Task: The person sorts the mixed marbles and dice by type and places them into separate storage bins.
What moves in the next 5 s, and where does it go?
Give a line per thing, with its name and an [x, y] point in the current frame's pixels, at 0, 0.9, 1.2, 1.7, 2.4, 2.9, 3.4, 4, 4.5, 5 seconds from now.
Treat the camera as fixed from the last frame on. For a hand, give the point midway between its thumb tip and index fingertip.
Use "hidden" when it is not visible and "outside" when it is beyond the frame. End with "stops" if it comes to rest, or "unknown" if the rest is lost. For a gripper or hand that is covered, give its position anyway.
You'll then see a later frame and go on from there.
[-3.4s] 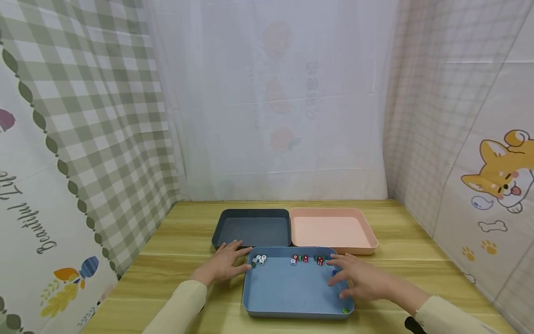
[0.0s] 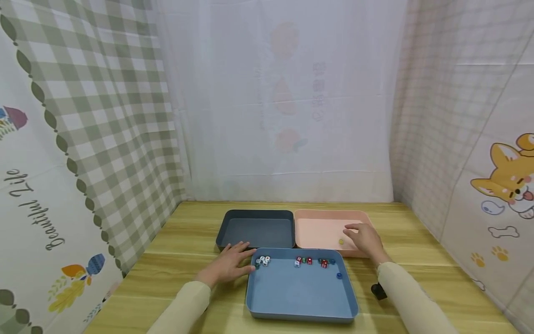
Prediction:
blue glass marble: [339, 276] [339, 276] [339, 276] [339, 276] [339, 276] [339, 276] [339, 275] [337, 269] [339, 250] [340, 230]
right hand: [351, 231] [349, 231] [346, 232] [343, 243] [342, 267] [343, 278] [344, 280] [342, 274] [340, 254] [347, 232]

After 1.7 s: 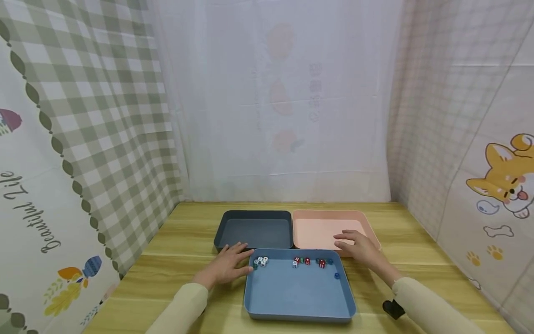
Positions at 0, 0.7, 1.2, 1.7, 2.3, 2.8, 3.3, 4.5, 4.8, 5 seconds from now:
blue glass marble: [337, 276] [337, 276] [337, 276] [337, 275] [335, 269] [336, 251] [338, 230] [325, 230] stops
right hand: [341, 243] [340, 267] [341, 278] [341, 280] [340, 274] [338, 254] [345, 232] [345, 225] [349, 224] [350, 225]

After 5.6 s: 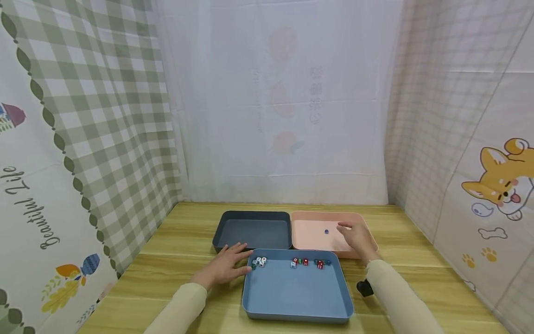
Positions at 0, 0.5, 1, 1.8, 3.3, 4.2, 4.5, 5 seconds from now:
clear greenish glass marble: [315, 261] [315, 261] [315, 261] [315, 261] [323, 258] [343, 226] [341, 226] [334, 228]
right hand: [345, 227] [340, 230] [339, 237] [333, 259] [328, 262] [349, 227] [347, 227] [341, 230]

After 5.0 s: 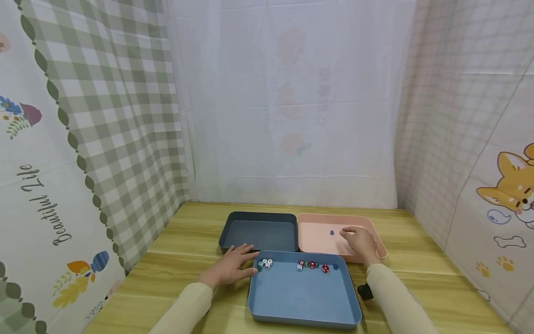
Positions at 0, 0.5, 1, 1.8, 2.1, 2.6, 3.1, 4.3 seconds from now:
right hand: [349, 233] [358, 228] [352, 238] [350, 256] [351, 261] [351, 267] stops

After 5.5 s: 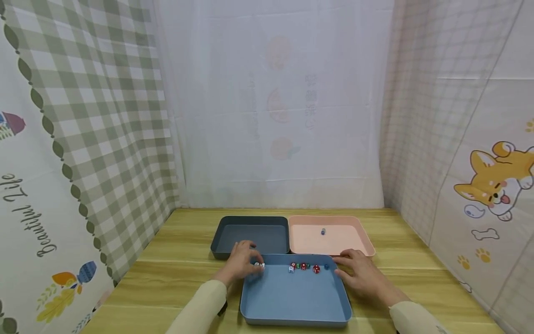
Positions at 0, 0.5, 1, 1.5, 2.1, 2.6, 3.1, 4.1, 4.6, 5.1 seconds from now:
white die: [261, 265] [259, 249] [254, 235] [256, 232] [273, 239] stops
left hand: [267, 270] [264, 253] [260, 240] [261, 236] [256, 234] [259, 234] [262, 248] [266, 267] [266, 270] [266, 273]

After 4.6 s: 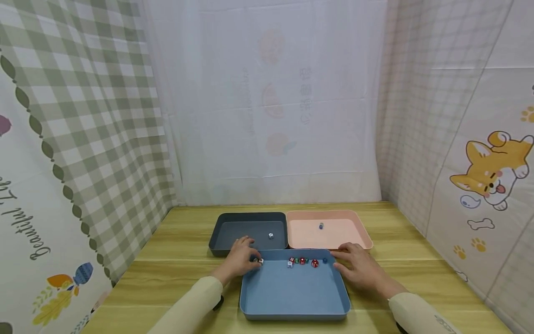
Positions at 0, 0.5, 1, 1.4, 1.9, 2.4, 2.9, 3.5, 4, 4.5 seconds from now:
white die: [261, 261] [261, 263] [261, 261] [260, 253] [260, 243] [257, 227] [253, 224] [257, 229] [253, 233] [253, 233]
left hand: [265, 266] [265, 269] [265, 266] [264, 258] [265, 247] [262, 232] [258, 227] [261, 228] [254, 228] [255, 228]

